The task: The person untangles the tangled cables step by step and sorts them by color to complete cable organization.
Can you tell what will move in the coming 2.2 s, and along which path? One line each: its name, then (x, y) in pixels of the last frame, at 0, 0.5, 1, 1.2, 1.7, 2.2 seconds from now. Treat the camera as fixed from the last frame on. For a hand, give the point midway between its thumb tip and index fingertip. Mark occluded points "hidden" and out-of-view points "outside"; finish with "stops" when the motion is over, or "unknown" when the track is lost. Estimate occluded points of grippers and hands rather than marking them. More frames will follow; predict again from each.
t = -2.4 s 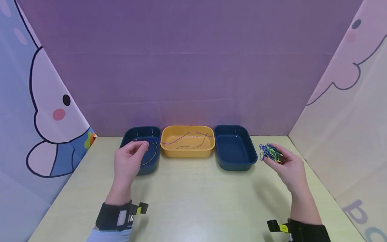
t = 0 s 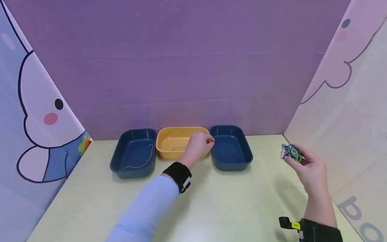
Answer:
left hand: (212, 141) (227, 146) (222, 150) (222, 150) (221, 150) (220, 144)

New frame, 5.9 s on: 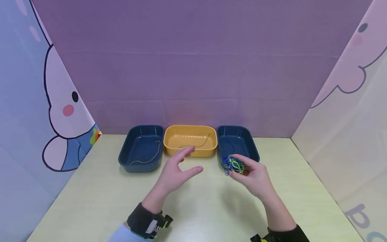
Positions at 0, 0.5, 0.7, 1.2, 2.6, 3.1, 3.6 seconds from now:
tangled bundle of blue, green and yellow cables: (233, 165) (229, 168) (227, 169) (224, 171) (233, 166) (236, 164) (241, 163)
thin blue cable: hidden hidden hidden (214, 168) (206, 158) (203, 156) (201, 153)
left hand: (197, 155) (211, 161) (213, 164) (212, 169) (193, 155) (188, 153) (178, 148)
right hand: (227, 162) (221, 165) (219, 166) (217, 167) (227, 163) (232, 162) (235, 162)

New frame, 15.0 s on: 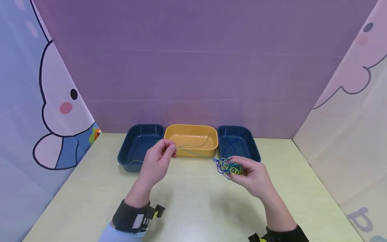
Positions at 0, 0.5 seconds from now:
tangled bundle of blue, green and yellow cables: (230, 167) (238, 164)
left hand: (175, 145) (164, 139)
right hand: (225, 166) (234, 162)

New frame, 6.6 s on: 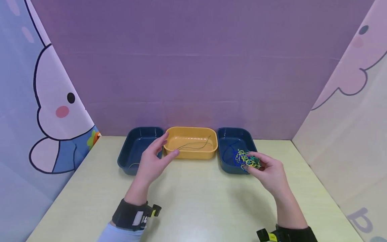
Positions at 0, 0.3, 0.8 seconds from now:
tangled bundle of blue, green and yellow cables: (247, 160) (244, 162) (236, 165)
left hand: (174, 141) (179, 144) (187, 149)
right hand: (243, 159) (239, 161) (232, 164)

